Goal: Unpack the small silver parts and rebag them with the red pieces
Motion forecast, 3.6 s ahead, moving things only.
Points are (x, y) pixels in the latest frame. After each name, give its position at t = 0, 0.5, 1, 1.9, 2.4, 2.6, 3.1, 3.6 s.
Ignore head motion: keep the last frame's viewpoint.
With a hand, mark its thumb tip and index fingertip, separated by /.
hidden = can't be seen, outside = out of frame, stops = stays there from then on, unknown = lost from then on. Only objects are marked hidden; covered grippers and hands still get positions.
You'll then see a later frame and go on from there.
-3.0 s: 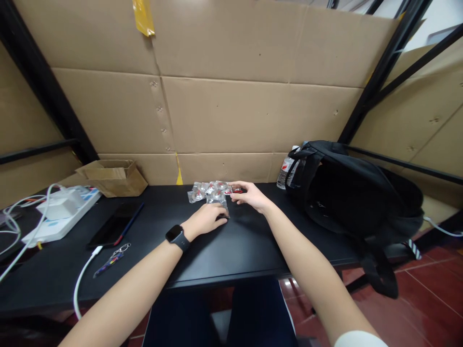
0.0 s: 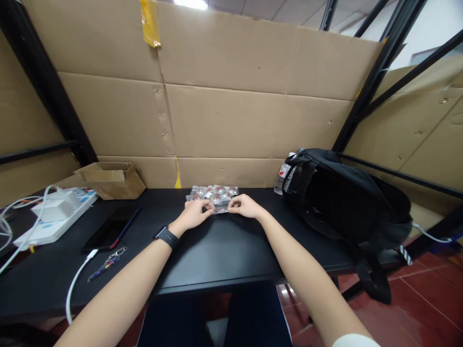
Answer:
left hand: (212, 210)/(213, 209) (211, 216)/(214, 210) (213, 209)/(216, 201) (185, 244)/(187, 228) unknown
right hand: (227, 212)/(228, 211) (227, 217)/(219, 208) (232, 203)/(230, 206) (262, 239)/(259, 224) unknown

